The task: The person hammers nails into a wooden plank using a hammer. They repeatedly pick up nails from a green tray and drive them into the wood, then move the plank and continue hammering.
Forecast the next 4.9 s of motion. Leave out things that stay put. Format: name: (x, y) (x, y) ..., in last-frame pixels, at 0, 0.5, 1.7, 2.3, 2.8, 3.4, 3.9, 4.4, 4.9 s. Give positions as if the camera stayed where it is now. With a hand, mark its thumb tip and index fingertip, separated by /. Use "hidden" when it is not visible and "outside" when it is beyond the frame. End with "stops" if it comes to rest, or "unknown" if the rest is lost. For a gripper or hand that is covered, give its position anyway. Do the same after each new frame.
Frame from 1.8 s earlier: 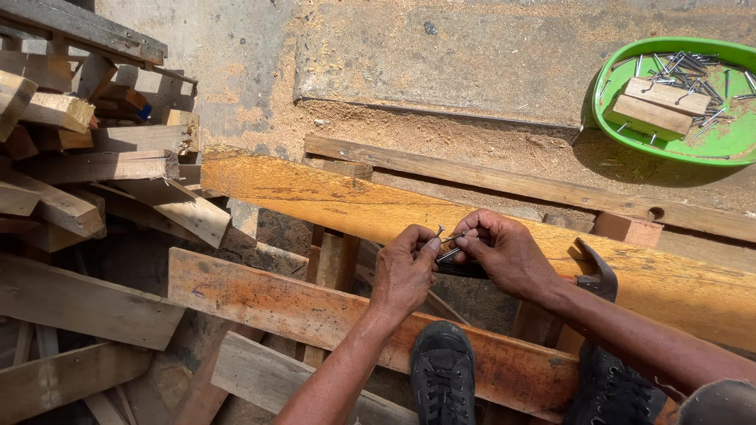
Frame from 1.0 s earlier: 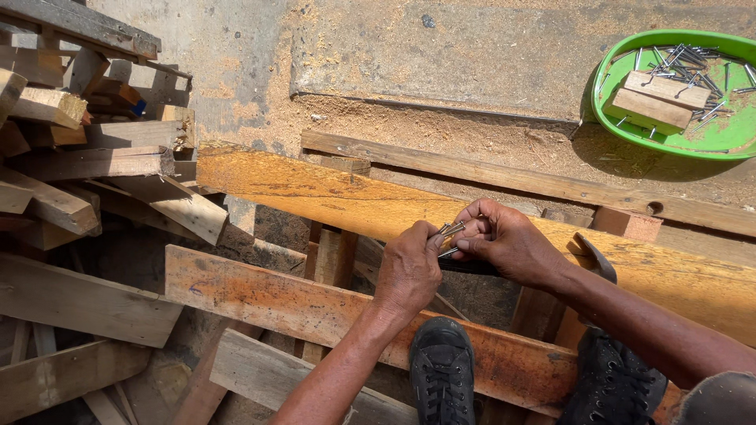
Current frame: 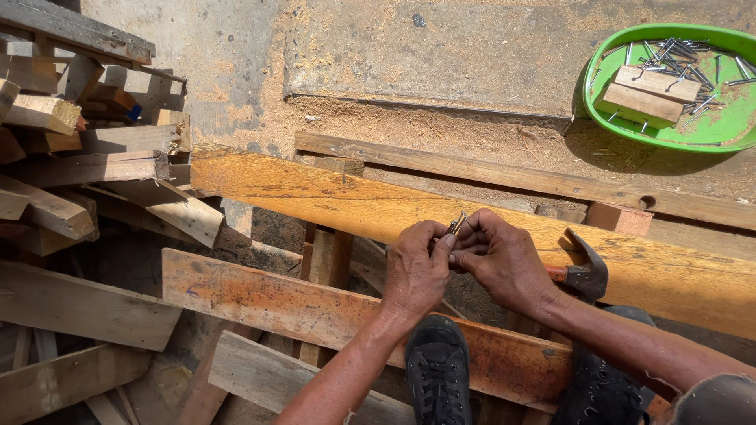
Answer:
claw hammer with orange handle: (553, 273) (553, 273) (553, 273) (553, 273) (553, 273) (553, 273) (521, 269) (384, 336) (418, 323)
long yellow wooden plank: (543, 242) (543, 242) (543, 242) (543, 242) (543, 242) (543, 242) (543, 242) (522, 248) (525, 240)
bunch of steel nails: (456, 226) (454, 227) (476, 233) (477, 245) (504, 232) (522, 229) hidden hidden hidden
single steel nail: hidden hidden hidden hidden hidden (489, 224) (592, 200) (617, 240) (639, 276)
left hand: (451, 234)/(450, 241) (445, 235)/(447, 247) (464, 233)/(471, 248) (477, 246)/(488, 256) (487, 250)/(491, 258) (475, 234)/(486, 244) (481, 258)/(483, 251) (380, 355)/(356, 352) (412, 342)/(390, 337)
right hand: (450, 256)/(457, 238) (460, 240)/(476, 221) (463, 238)/(460, 206) (473, 230)/(465, 222) (486, 229)/(486, 213) (511, 225)/(503, 212) (618, 180)/(599, 196) (584, 191)/(590, 203) (560, 194)/(566, 203)

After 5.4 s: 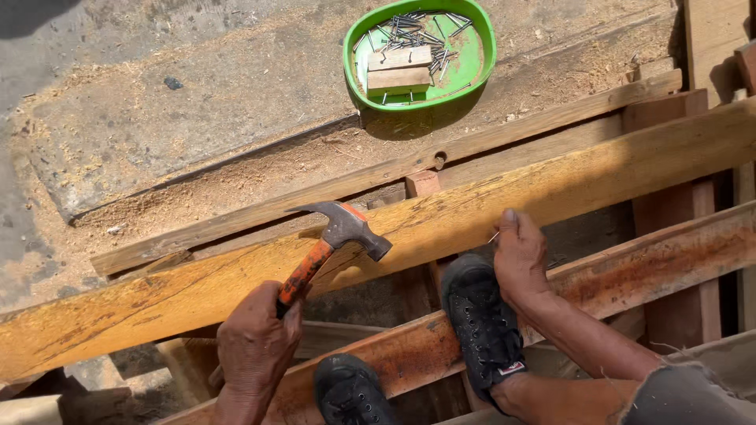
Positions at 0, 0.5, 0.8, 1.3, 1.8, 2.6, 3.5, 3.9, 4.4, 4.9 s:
claw hammer with orange handle: (305, 272) (330, 177) (334, 183) (320, 169) (219, 215) outside outside outside outside outside
long yellow wooden plank: (419, 230) (429, 229) (431, 227) (428, 210) (358, 229) (257, 273) stops
single steel nail: (494, 236) hidden hidden hidden (539, 233) hidden (133, 265) (141, 282) (153, 305) (147, 312)
left hand: (305, 291)/(282, 311) (320, 222)/(297, 232) (324, 226)/(297, 232) (318, 212)/(293, 223) (286, 229)/(256, 230) (176, 418)/(212, 405) (176, 409)/(196, 412) (170, 411)/(176, 419) (190, 385)/(192, 383) (207, 390)/(204, 387)
right hand: (509, 213)/(497, 229) (540, 224)/(534, 223) (536, 218)/(539, 219) (536, 196)/(542, 200) (539, 211)/(537, 226) (169, 233)/(205, 227) (131, 265)/(160, 252) (130, 256)/(153, 257) (143, 312)/(140, 311) (138, 319)/(137, 321)

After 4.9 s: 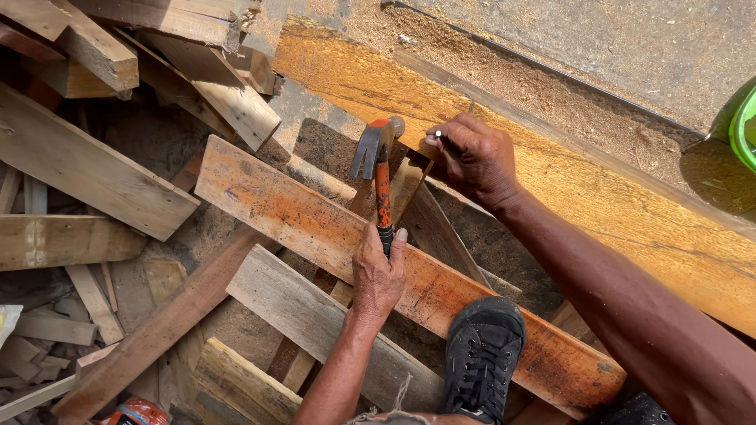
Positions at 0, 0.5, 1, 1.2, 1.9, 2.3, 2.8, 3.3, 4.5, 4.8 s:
claw hammer with orange handle: (383, 203) (381, 228) (392, 250) (391, 225) (378, 203) (379, 201) (372, 229) (387, 243) (409, 266) (395, 240)
single steel nail: (438, 135) (427, 143) (428, 143) (429, 143) (430, 143) (425, 145) (425, 145) hidden hidden hidden
left hand: (398, 229)/(383, 222) (395, 262)/(385, 264) (403, 277)/(391, 273) (400, 260)/(387, 264) (381, 230)/(377, 234) (382, 230)/(376, 235) (379, 260)/(371, 266) (394, 272)/(383, 273) (412, 299)/(382, 276) (408, 270)/(400, 270)
right hand: (431, 134)/(430, 135) (411, 158)/(423, 145) (422, 149)/(430, 150) (426, 152)/(423, 145) (431, 147)/(430, 139) (453, 120)/(443, 113) (445, 111)/(447, 96) (446, 102)/(457, 95) (449, 102)/(457, 98) (448, 103)/(455, 101)

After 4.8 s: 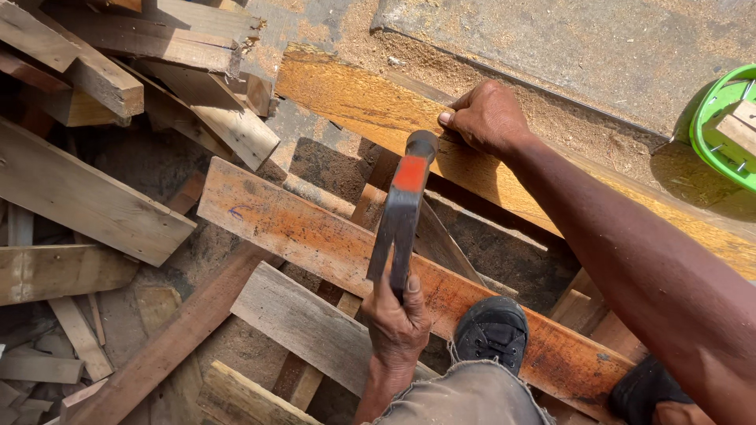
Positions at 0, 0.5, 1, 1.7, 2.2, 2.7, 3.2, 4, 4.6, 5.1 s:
claw hammer with orange handle: (399, 246) (409, 222) (403, 222) (398, 241) (397, 249) (403, 235) (406, 223) (437, 176) (420, 163) (401, 170)
bunch of steel nails: hidden hidden (510, 126) (530, 106) (490, 135) (494, 130) hidden hidden hidden hidden
single steel nail: hidden hidden hidden (489, 122) (475, 148) (475, 129) (451, 115) hidden hidden (436, 120)
left hand: (415, 273)/(406, 274) (413, 245)/(412, 257) (409, 240)/(403, 256) (410, 256)/(399, 267) (411, 264)/(396, 260) (413, 253)/(402, 266) (414, 245)/(405, 257) (443, 213)/(416, 219) (421, 195)/(402, 218) (403, 200)/(394, 216)
right hand: (440, 117)/(445, 115) (441, 118)/(449, 116) (501, 113)/(491, 112) (516, 93)/(514, 110) (479, 128)/(481, 133) (474, 114)/(475, 120) (448, 110)/(449, 108) (435, 119)/(470, 145) (488, 119)/(479, 120) (490, 119)/(477, 120)

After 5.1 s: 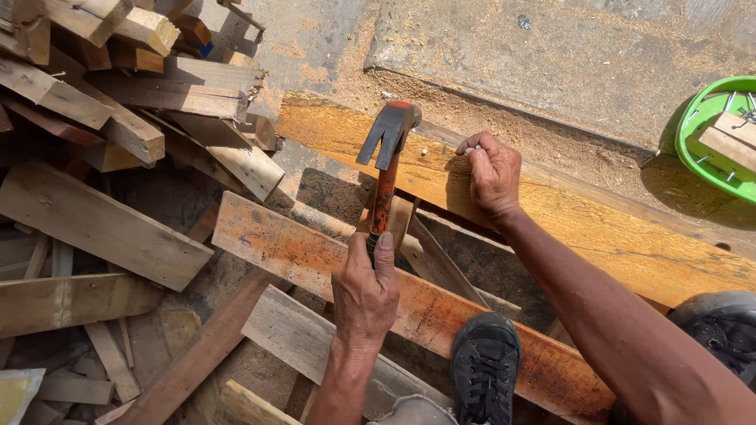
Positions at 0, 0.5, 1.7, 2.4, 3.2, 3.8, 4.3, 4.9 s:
claw hammer with orange handle: (382, 207) (388, 223) (377, 263) (541, 258) (567, 272) outside outside outside
long yellow wooden plank: (585, 234) (585, 234) (585, 234) (585, 234) (585, 234) outside outside outside
left hand: (383, 235)/(379, 247) (396, 244)/(394, 253) (395, 293)/(389, 269) (521, 286)/(489, 280) (533, 287)/(528, 276) outside outside outside
right hand: (469, 153)/(458, 153) (469, 151)/(457, 151) (468, 140)/(467, 162) (701, 156)/(701, 200) outside outside outside outside

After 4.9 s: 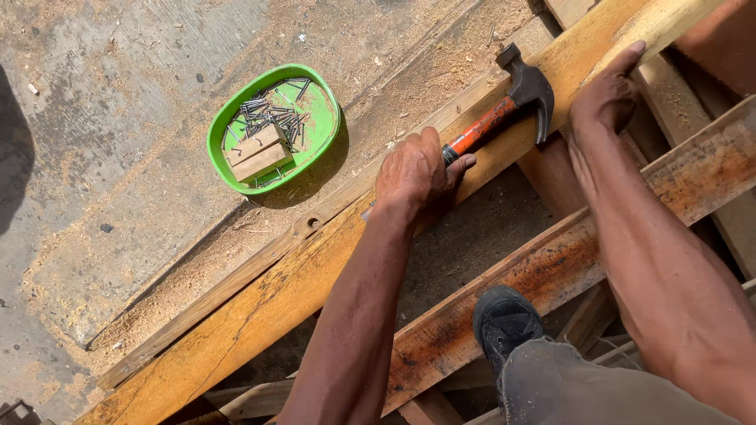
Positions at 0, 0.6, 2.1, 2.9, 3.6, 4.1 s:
claw hammer with orange handle: (475, 132) (467, 137) (508, 224) (480, 254) (443, 90) (450, 83)
long yellow wooden plank: (337, 254) (317, 256) (370, 227) (372, 233) (408, 216) (417, 209)
left hand: (474, 157)/(432, 151) (467, 163)/(435, 134) (503, 197)/(517, 216) (480, 285)/(458, 286) (452, 100)/(445, 139) (459, 86)/(454, 125)
right hand: (640, 43)/(587, 86) (577, 117)/(618, 96) (559, 124)/(565, 90) (559, 128)/(565, 97) (564, 130)/(563, 96) (567, 128)/(565, 96)

